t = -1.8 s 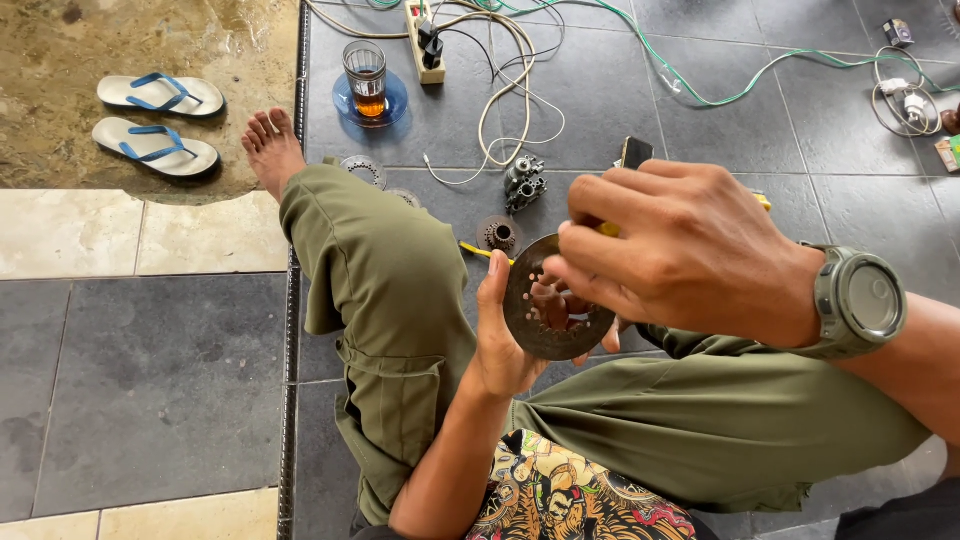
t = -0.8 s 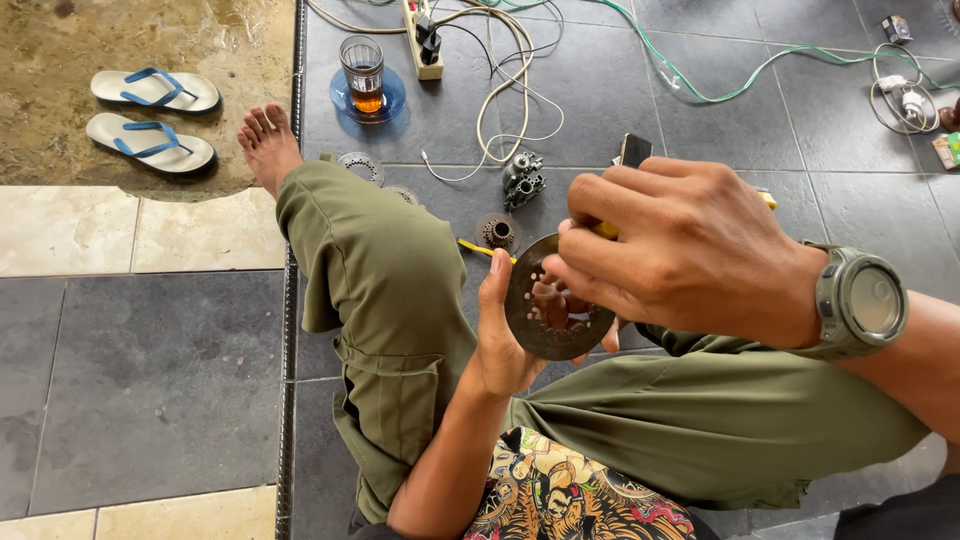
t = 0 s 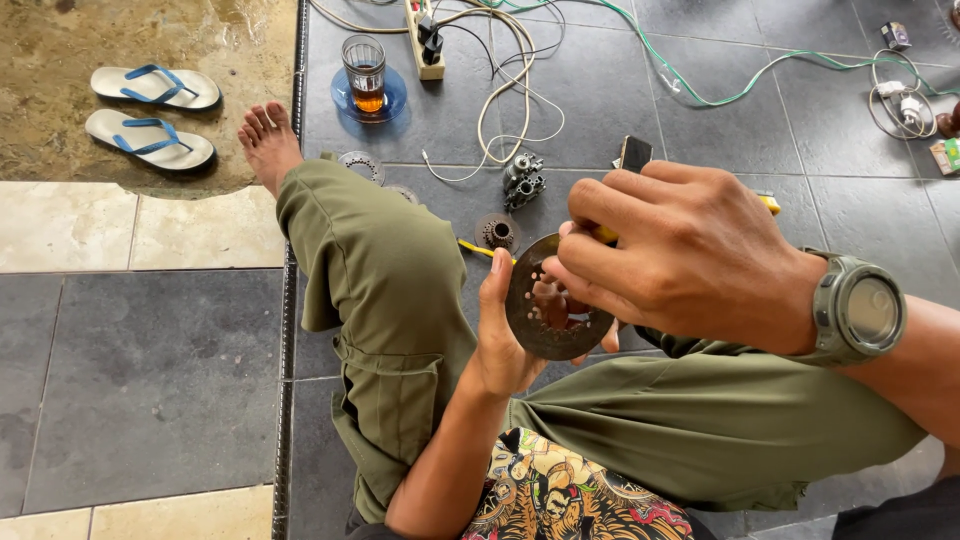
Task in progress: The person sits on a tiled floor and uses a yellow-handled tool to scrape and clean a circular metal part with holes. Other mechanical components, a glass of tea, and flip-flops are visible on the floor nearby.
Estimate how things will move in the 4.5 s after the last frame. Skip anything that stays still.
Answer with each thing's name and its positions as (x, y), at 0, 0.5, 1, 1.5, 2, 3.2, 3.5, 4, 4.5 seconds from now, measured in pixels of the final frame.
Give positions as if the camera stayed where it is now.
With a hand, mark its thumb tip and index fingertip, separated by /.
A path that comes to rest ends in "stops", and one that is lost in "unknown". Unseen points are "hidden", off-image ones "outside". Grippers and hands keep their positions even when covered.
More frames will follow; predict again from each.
left hand: (503, 249)/(605, 298) (503, 249)/(602, 289) (503, 250)/(602, 301) (504, 248)/(599, 283) (505, 249)/(601, 278) (502, 250)/(600, 300) (500, 250)/(598, 308) (503, 249)/(604, 295) (502, 249)/(604, 297)

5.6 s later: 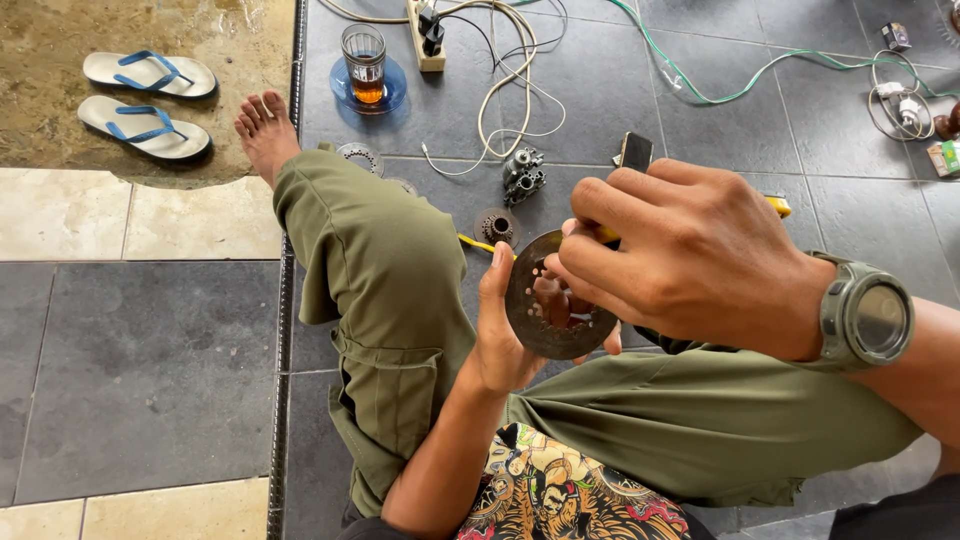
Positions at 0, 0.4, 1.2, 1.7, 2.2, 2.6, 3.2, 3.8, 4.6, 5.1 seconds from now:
left hand: (503, 244)/(601, 303) (504, 246)/(602, 292) (503, 246)/(602, 310) (504, 245)/(606, 307) (505, 244)/(611, 283) (513, 247)/(609, 305) (516, 247)/(613, 313) (514, 242)/(612, 306) (512, 241)/(620, 301) (512, 243)/(619, 302)

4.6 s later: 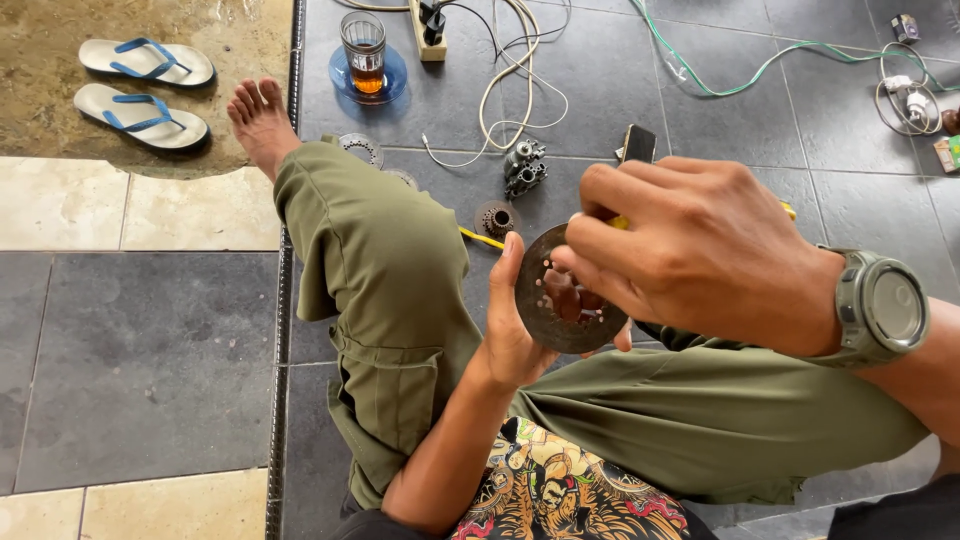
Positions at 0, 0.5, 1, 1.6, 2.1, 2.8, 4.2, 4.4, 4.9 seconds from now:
round metal disc with holes: (573, 289) (572, 289) (572, 289) (571, 288) (571, 286) (570, 286) (560, 275) stops
left hand: (514, 232)/(623, 294) (514, 234)/(622, 295) (515, 234)/(624, 278) (511, 236)/(619, 293) (510, 234)/(625, 309) (503, 235)/(618, 293) (496, 228)/(605, 258) (503, 231)/(598, 281) (510, 232)/(602, 263)
right hand: (554, 246)/(613, 250) (557, 242)/(617, 241) (556, 248)/(614, 245) (554, 251)/(611, 251) (551, 261)/(611, 261) (553, 244)/(611, 247) (549, 234)/(601, 230) (542, 246)/(597, 250) (546, 242)/(600, 240)

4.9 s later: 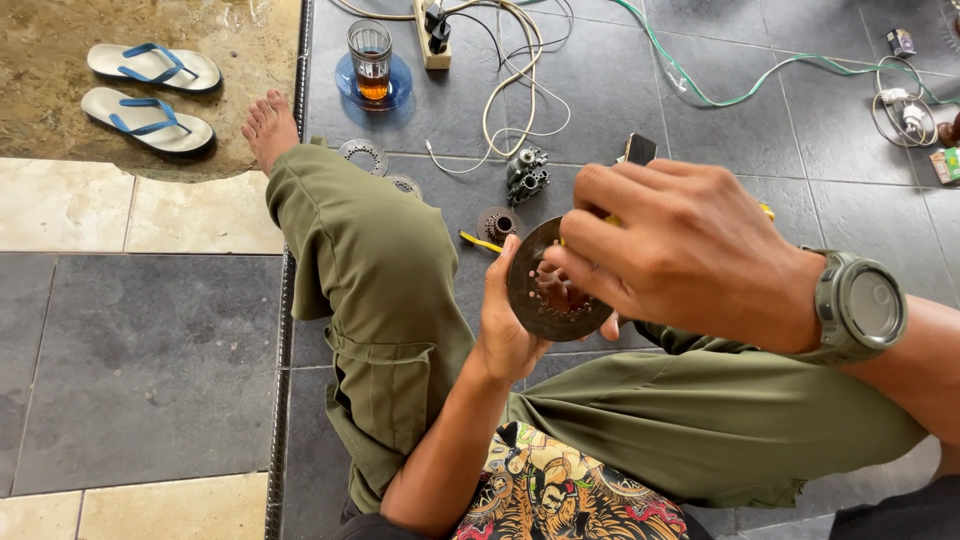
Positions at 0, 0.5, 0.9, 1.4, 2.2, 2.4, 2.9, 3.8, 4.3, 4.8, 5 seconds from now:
yellow-handled scraping tool: (609, 222) (616, 211) (616, 208) (610, 209) (592, 232) (589, 224) (580, 244) (580, 239) (582, 234) (580, 230) (575, 241)
left hand: (513, 237)/(604, 268) (510, 236)/(614, 265) (511, 234)/(615, 262) (509, 234)/(613, 264) (514, 237)/(620, 279) (506, 241)/(621, 249) (514, 249)/(615, 289) (513, 246)/(617, 283) (513, 247)/(611, 280) (514, 248)/(629, 279) (513, 251)/(623, 271)

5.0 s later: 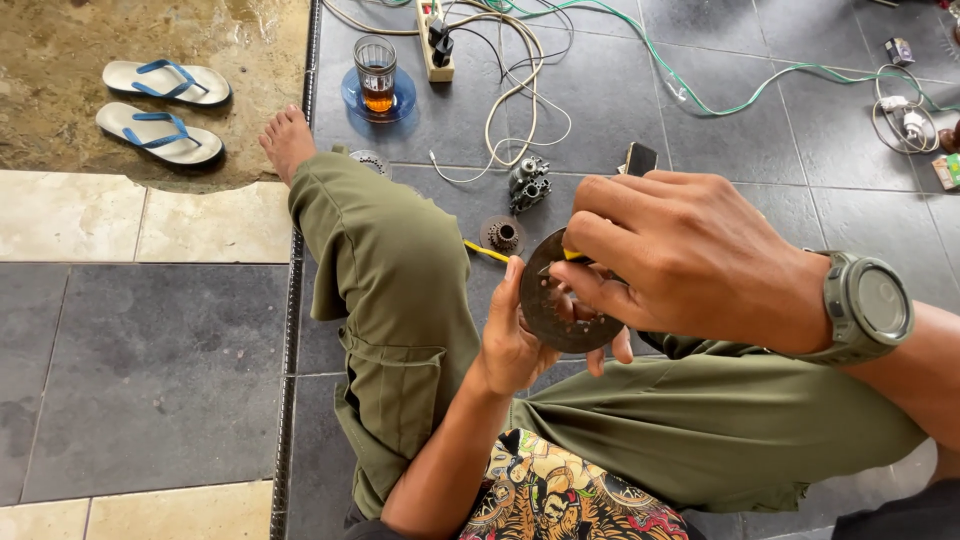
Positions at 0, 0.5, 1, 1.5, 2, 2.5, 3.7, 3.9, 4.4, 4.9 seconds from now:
yellow-handled scraping tool: (574, 252) (579, 246) (580, 245) (573, 253) (585, 232) (585, 231) (580, 249) (586, 236) (584, 236) (579, 252)
left hand: (514, 262)/(622, 281) (520, 260)/(623, 286) (524, 263)/(628, 268) (514, 255)/(616, 296) (526, 256)/(574, 197) (528, 272)/(568, 194) (527, 277)/(594, 233) (523, 278)/(574, 212) (518, 279)/(621, 276) (524, 278)/(614, 281)
right hand: (555, 270)/(599, 251) (559, 262)/(600, 245) (558, 257)/(603, 243) (554, 266)/(597, 253) (564, 238)/(609, 229) (564, 240)/(612, 231) (563, 265)/(601, 247) (570, 248)/(597, 228) (565, 251)/(597, 230) (563, 270)/(602, 253)

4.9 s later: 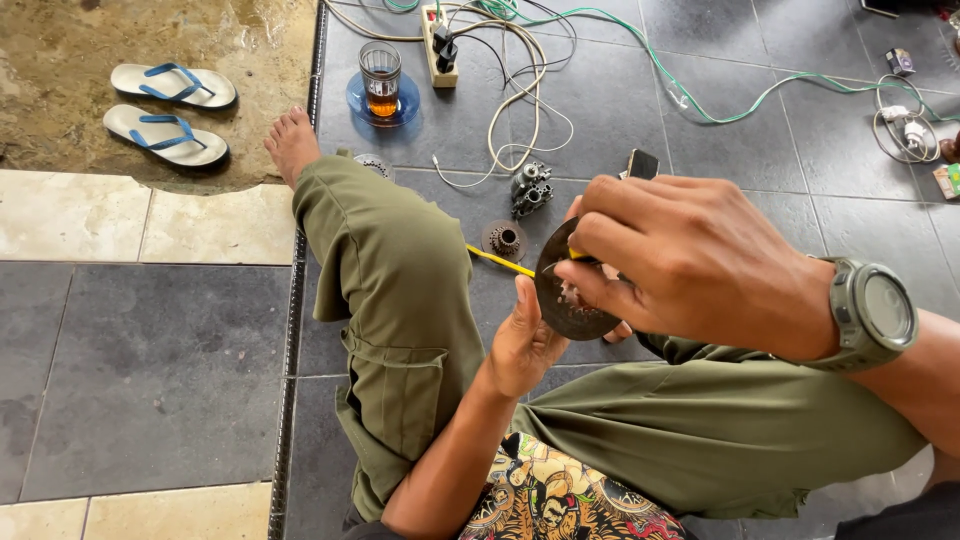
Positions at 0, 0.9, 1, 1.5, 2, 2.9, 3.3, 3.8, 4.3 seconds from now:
yellow-handled scraping tool: (579, 253) (579, 248) (575, 253) (577, 246) (577, 242) (569, 250) (577, 234) (568, 256) (579, 236)
left hand: (524, 279)/(614, 283) (523, 280)/(624, 303) (522, 280)/(623, 310) (515, 281)/(614, 299) (517, 280)/(618, 296) (515, 279)/(617, 300) (513, 278)/(622, 276) (517, 280)/(622, 291) (514, 279)/(623, 270)
right hand: (563, 271)/(602, 254) (560, 263)/(597, 248) (556, 269)/(596, 253) (558, 260)/(597, 243) (558, 259)/(589, 239) (553, 263)/(597, 253) (560, 244)/(597, 234) (552, 267)/(596, 263) (561, 246)/(595, 235)

